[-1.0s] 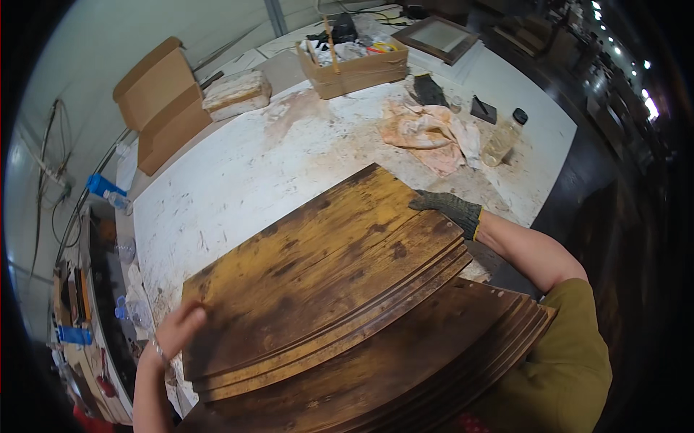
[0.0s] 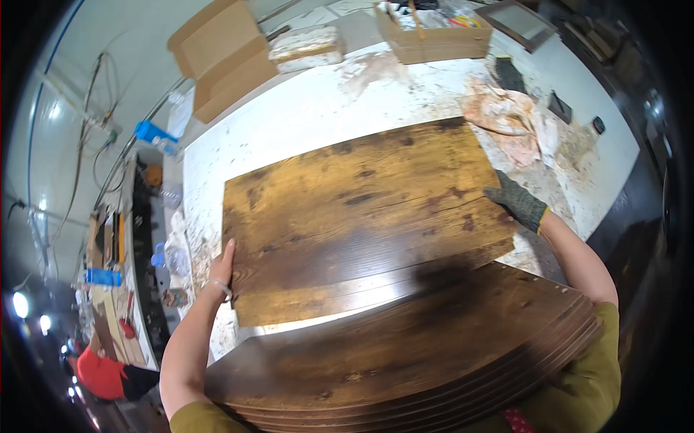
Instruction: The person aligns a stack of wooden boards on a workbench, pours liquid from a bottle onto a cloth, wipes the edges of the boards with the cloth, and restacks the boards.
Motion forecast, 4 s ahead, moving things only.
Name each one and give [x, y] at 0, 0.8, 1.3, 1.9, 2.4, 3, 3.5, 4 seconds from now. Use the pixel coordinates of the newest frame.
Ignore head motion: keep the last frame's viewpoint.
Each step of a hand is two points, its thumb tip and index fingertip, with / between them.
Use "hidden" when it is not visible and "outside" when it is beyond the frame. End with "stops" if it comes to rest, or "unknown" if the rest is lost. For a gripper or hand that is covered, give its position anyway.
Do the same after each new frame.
thin stack of brown wooden boards: [363, 216] [347, 231] stops
thick stack of brown wooden boards: [407, 352] [387, 363] [373, 361] [381, 373] [368, 355] [356, 211] [332, 212] [353, 213]
left hand: [230, 241]/[235, 258] [238, 260]/[222, 256] [224, 352]/[245, 361] [232, 353]/[255, 360] [180, 317]/[202, 316] [209, 219]/[229, 218] [217, 213]/[237, 214] [209, 221]/[241, 220]
right hand: [484, 189]/[485, 172] [499, 289]/[480, 263] [510, 264]/[499, 258] [526, 277]/[513, 279] [548, 278]/[531, 272] [516, 141]/[503, 134] [496, 131]/[480, 134] [523, 93]/[515, 85]

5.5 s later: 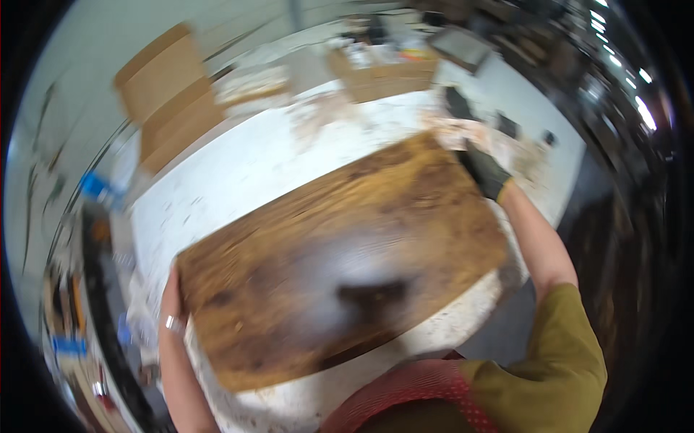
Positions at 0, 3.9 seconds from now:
thick stack of brown wooden boards: [347, 265] [386, 303]
right hand: [465, 140]/[450, 149] [476, 242]/[469, 233]

